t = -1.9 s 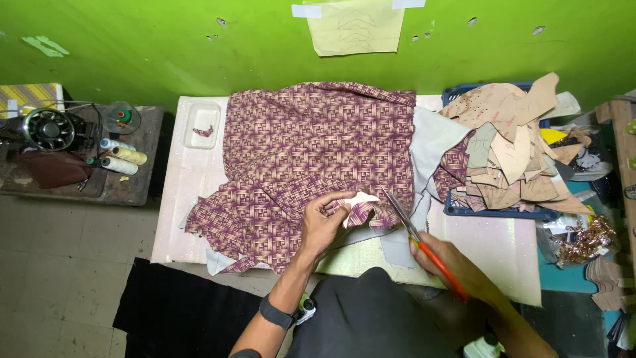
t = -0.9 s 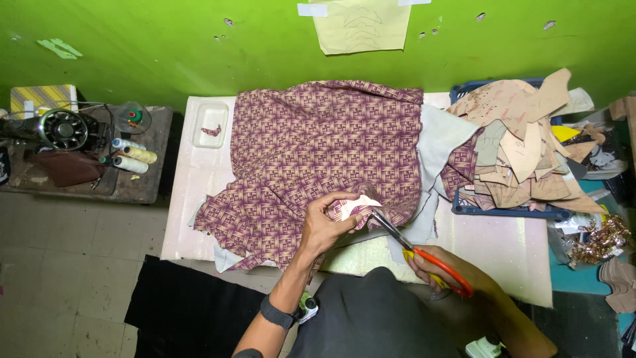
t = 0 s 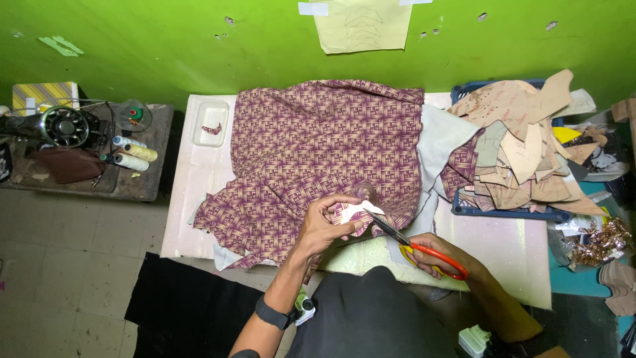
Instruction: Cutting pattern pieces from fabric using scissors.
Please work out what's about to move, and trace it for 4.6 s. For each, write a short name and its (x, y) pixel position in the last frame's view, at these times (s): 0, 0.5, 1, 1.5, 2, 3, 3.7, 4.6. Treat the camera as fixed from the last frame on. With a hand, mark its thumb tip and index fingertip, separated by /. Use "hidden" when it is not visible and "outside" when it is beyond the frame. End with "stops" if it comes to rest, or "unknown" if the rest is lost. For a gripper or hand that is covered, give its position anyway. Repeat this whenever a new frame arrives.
small pale curved pattern template: (361, 207) (362, 213) (366, 213) (367, 213) (365, 218) (366, 224) stops
left hand: (359, 224)/(361, 202) (361, 229)/(362, 208) (362, 232)/(365, 209) (362, 233)/(365, 210) (361, 237)/(365, 211) (363, 245)/(370, 218) (364, 248)/(373, 221) (368, 251)/(375, 219)
right hand: (411, 256)/(417, 262) (414, 259)/(422, 265) (427, 253)/(422, 268) (425, 249)/(418, 264) (422, 254)/(421, 262) (422, 266)/(430, 262) stops

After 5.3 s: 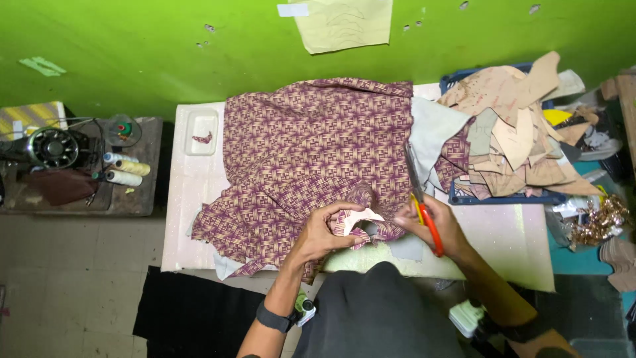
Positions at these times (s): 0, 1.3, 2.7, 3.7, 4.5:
orange and yellow handled scissors: (419, 200) (382, 228) (467, 174) (471, 163) (462, 166)
purple patterned fabric: (313, 162) (314, 162) (329, 159) (322, 173) (320, 169)
small pale curved pattern template: (363, 215) (369, 215) (388, 172) (402, 184) (399, 202)
left hand: (358, 243)/(362, 210) (355, 208)/(368, 210) (374, 176)/(359, 175) (396, 192)/(373, 186) (382, 195)/(396, 192)
right hand: (398, 223)/(412, 219) (384, 223)/(388, 212) (428, 192)/(442, 183) (421, 180)/(447, 170) (414, 188)/(441, 175)

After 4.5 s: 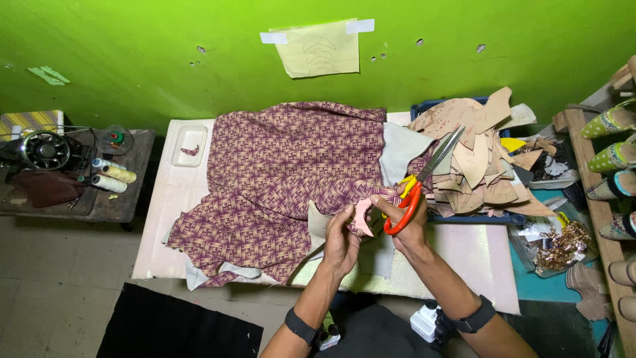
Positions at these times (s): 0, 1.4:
left hand: (345, 207)/(359, 205) (370, 214)/(366, 217)
right hand: (375, 201)/(399, 190) (386, 209)/(406, 201)

